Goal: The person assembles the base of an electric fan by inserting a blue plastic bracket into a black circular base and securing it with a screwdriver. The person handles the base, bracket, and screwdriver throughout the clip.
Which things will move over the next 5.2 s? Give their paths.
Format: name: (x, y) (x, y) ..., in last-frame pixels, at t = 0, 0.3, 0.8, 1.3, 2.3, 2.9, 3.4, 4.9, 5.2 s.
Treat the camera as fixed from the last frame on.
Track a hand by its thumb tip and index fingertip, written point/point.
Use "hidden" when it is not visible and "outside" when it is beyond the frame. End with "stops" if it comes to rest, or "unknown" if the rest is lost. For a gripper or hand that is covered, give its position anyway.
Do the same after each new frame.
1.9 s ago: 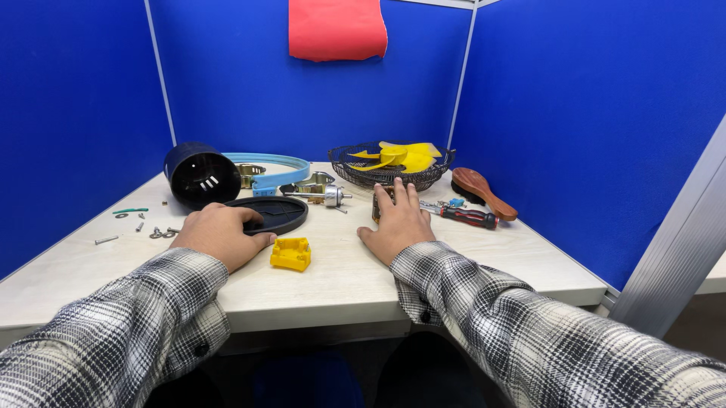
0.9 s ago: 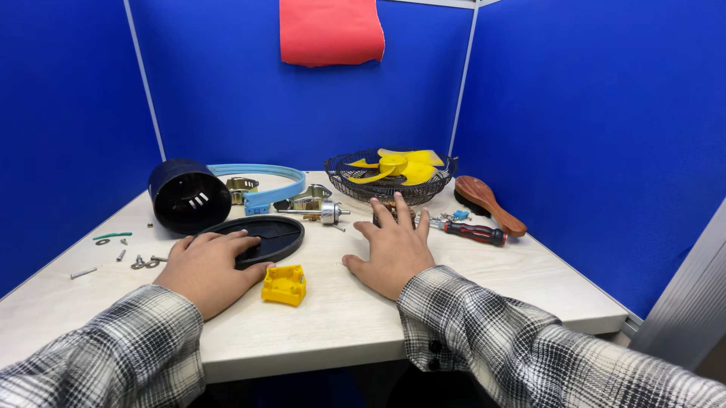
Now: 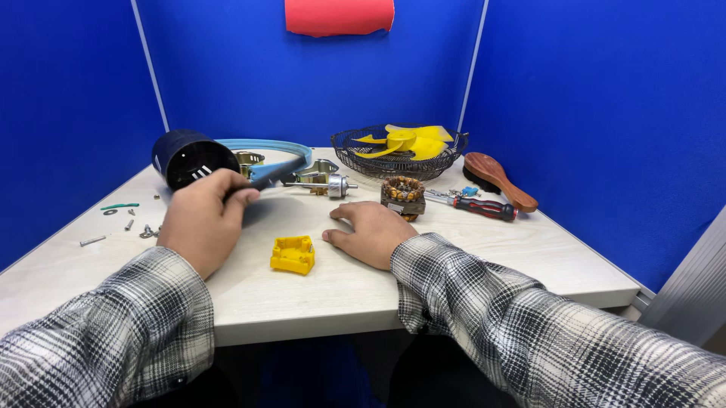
black circular fan base: (268, 177) (232, 173) (287, 174) (254, 204) (205, 213) (249, 165) (258, 205) (285, 221) (287, 227)
yellow plastic bracket: (293, 255) (293, 255) (293, 255) (293, 255) (318, 229) (317, 227) (327, 220) (321, 217) (349, 198)
left hand: (253, 192)/(246, 191) (187, 165)/(211, 174) (266, 204)/(277, 180) (256, 226)/(258, 220) (250, 233)/(244, 230) (226, 170)/(228, 167) (230, 211)/(236, 213) (221, 220)/(217, 205) (282, 244)/(270, 222)
right hand: (325, 234)/(336, 217) (327, 232)/(337, 216) (338, 228)/(340, 222) (311, 268)/(319, 220) (316, 249)/(337, 218) (313, 246)/(336, 216) (324, 239)/(345, 207) (318, 220)/(329, 213) (336, 206)/(365, 184)

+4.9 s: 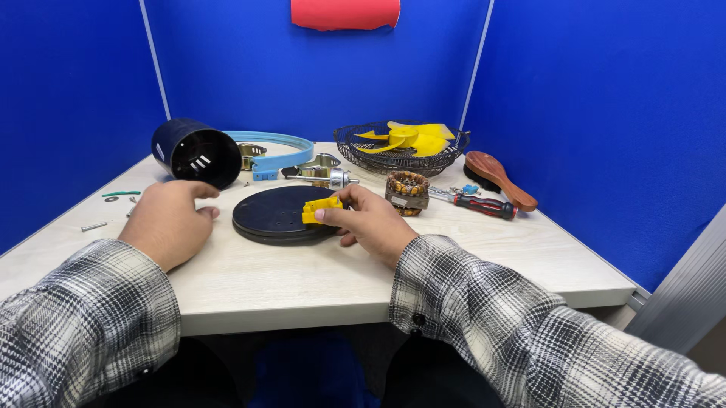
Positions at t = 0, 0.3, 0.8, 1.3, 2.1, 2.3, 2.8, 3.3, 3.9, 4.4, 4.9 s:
black circular fan base: (284, 213) (286, 219) (278, 223) (278, 223) (278, 223) (278, 223) (278, 223) (285, 228) (286, 231) (289, 190) (297, 209)
yellow plastic bracket: (321, 210) (349, 191) (353, 201) (353, 201) (351, 196) (349, 197) (356, 200) stops
blue plastic bracket: (265, 173) (265, 173) (265, 173) (264, 163) (258, 150) (263, 145) (257, 170) (267, 207) (273, 209) (266, 154) hidden
left hand: (218, 210)/(215, 195) (281, 236)/(269, 214) (252, 184)/(245, 167) (259, 164)/(267, 159) (270, 158)/(259, 145) (243, 129)/(253, 132) (242, 171)/(246, 146) (262, 219)/(269, 180) (267, 218)/(271, 190) (255, 137)/(266, 166) (276, 157)/(289, 178)
right hand: (317, 213)/(328, 206) (336, 199)/(365, 179) (342, 213)/(369, 203) (346, 224)/(361, 196) (348, 221)/(358, 195) (336, 213)/(339, 191) (295, 261)/(317, 230) (297, 264)/(323, 229) (290, 263)/(303, 223) (324, 166)/(340, 179) (349, 158)/(359, 197)

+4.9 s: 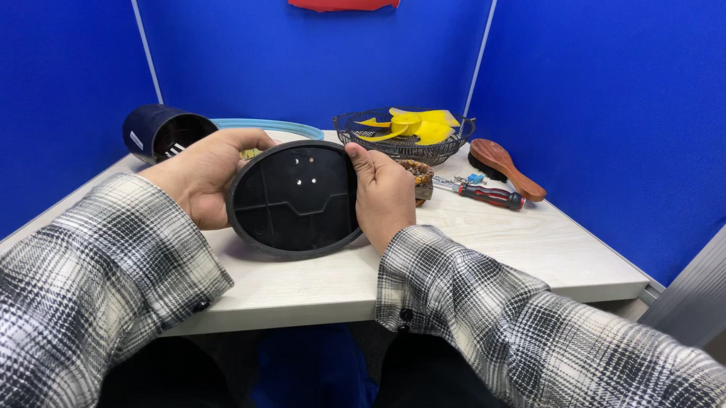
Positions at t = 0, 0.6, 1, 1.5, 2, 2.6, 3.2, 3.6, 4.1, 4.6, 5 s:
black circular fan base: (295, 198) (294, 201) (294, 201) (292, 204) (293, 206) (288, 209) (148, 129) (237, 163) (292, 172) (295, 165) (301, 154)
long silver screw: hidden hidden hidden hidden hidden hidden (160, 210) (160, 210) (160, 210) (199, 192) (231, 177)
left hand: (273, 145)/(287, 166) (266, 145)/(286, 168) (261, 176)/(284, 181) (267, 180)/(283, 186) (237, 148)/(277, 178) (254, 192)/(267, 188) (102, 128)/(113, 122) (204, 166)/(209, 161) (248, 149)/(271, 174) (172, 209)/(156, 214) (221, 141)/(227, 144)
right hand: (348, 146)/(359, 186) (346, 145)/(355, 183) (346, 146)/(355, 185) (342, 146)/(355, 186) (340, 148)/(348, 183) (339, 147)/(349, 182) (266, 216)/(261, 200) (301, 162)/(284, 174) (317, 172)/(317, 172) (319, 175)/(322, 166) (314, 177)/(327, 151)

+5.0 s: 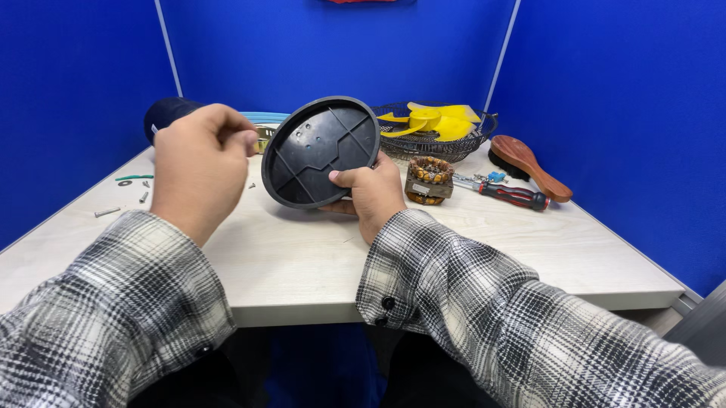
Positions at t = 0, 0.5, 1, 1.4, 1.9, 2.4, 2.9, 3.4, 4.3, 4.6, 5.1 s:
black circular fan base: (321, 152) (314, 159) (308, 163) (297, 160) (316, 159) (317, 159) (317, 161) (316, 160) (304, 167) stops
long silver screw: (254, 174) (294, 156) (288, 155) (284, 154) (305, 150) (306, 150) (307, 152) (305, 153) (288, 163) (282, 164) (287, 159)
short silver screw: (144, 197) (144, 197) (144, 197) (144, 197) hidden hidden hidden hidden (272, 154) hidden hidden
left hand: (244, 138)/(249, 141) (287, 158)/(296, 153) (291, 156)/(250, 139) (249, 139)/(248, 143) (164, 201)/(179, 191) (135, 204)/(147, 190) (169, 207)/(174, 193) (133, 207)/(146, 197) (263, 149)/(265, 150) (267, 146)/(252, 139) (275, 159)/(278, 148)
right hand: (334, 175)/(347, 148) (325, 184)/(336, 154) (322, 188)/(334, 153) (322, 180)/(327, 157) (335, 178)/(343, 158) (335, 178)/(345, 161) (336, 178)/(345, 158) (336, 178)/(344, 161) (324, 187)/(334, 157) (319, 188)/(330, 153) (324, 183)/(332, 155)

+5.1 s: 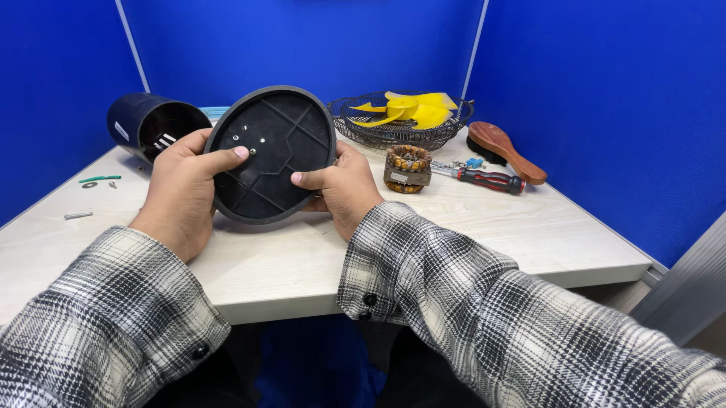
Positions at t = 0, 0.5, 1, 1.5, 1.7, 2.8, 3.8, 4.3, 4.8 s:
black circular fan base: (270, 155) (266, 163) (265, 163) (273, 160) (279, 152) (380, 120) (180, 154) stops
yellow plastic bracket: hidden hidden hidden hidden hidden (353, 181) (340, 180) (248, 211) (248, 211)
long silver screw: (253, 151) (248, 159) (248, 159) (250, 155) (266, 147) (371, 110) hidden hidden hidden
left hand: (242, 152)/(245, 141) (226, 137)/(235, 143) (225, 135)/(208, 115) (231, 139)/(220, 141) (206, 127)/(197, 131) (230, 157)/(227, 157) (161, 152)/(131, 168) (174, 151)/(166, 144) (169, 152)/(161, 143)
right hand: (295, 175)/(304, 146) (292, 180)/(301, 154) (289, 177)/(302, 156) (289, 174)/(301, 158) (295, 167)/(308, 153) (393, 136)/(398, 139) (344, 190)/(352, 172) (292, 205)/(283, 169) (308, 195)/(316, 182)

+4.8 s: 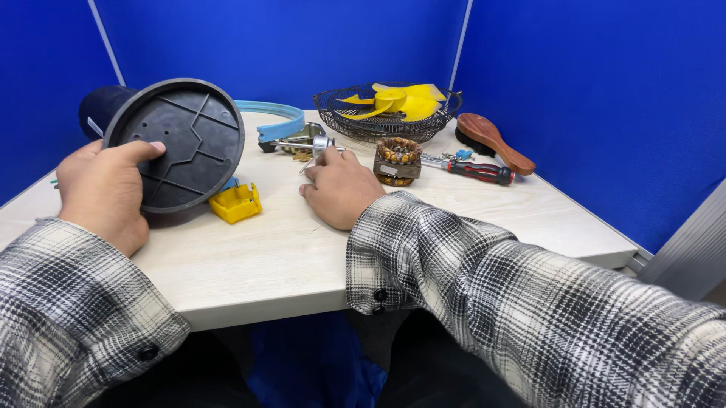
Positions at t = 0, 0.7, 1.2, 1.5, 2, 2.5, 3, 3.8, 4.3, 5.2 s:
black circular fan base: (174, 145) (185, 140) (150, 116) (136, 111) (167, 123) (166, 118) (183, 124) (197, 138) (143, 116) (187, 133)
yellow plastic bracket: (236, 203) (236, 203) (236, 203) (289, 187) (274, 199) (244, 224) stops
blue plastic bracket: (231, 182) (231, 182) (231, 182) (231, 182) (255, 194) (290, 148) (279, 148) (261, 140) (248, 155) (252, 162)
long silver screw: hidden hidden hidden hidden hidden (194, 133) hidden hidden (178, 130) (212, 144)
silver metal pin: (304, 170) hidden hidden hidden (241, 175) (258, 169) hidden hidden hidden hidden
left hand: (156, 144)/(148, 135) (166, 137)/(158, 126) (133, 126)/(156, 122) (117, 131)/(138, 129) (157, 128)/(171, 133) (171, 135)/(187, 130) (176, 140)/(187, 144) (191, 143)/(216, 140) (165, 135)/(194, 141) (181, 143)/(204, 149)
right hand: (301, 188)/(309, 175) (423, 133)/(417, 132) (240, 241)/(247, 198) (276, 206)/(288, 176) (258, 210)/(256, 189) (261, 157)/(287, 129) (281, 141)/(282, 121) (271, 134)/(264, 143) (272, 159)/(260, 142) (268, 176)/(241, 128)

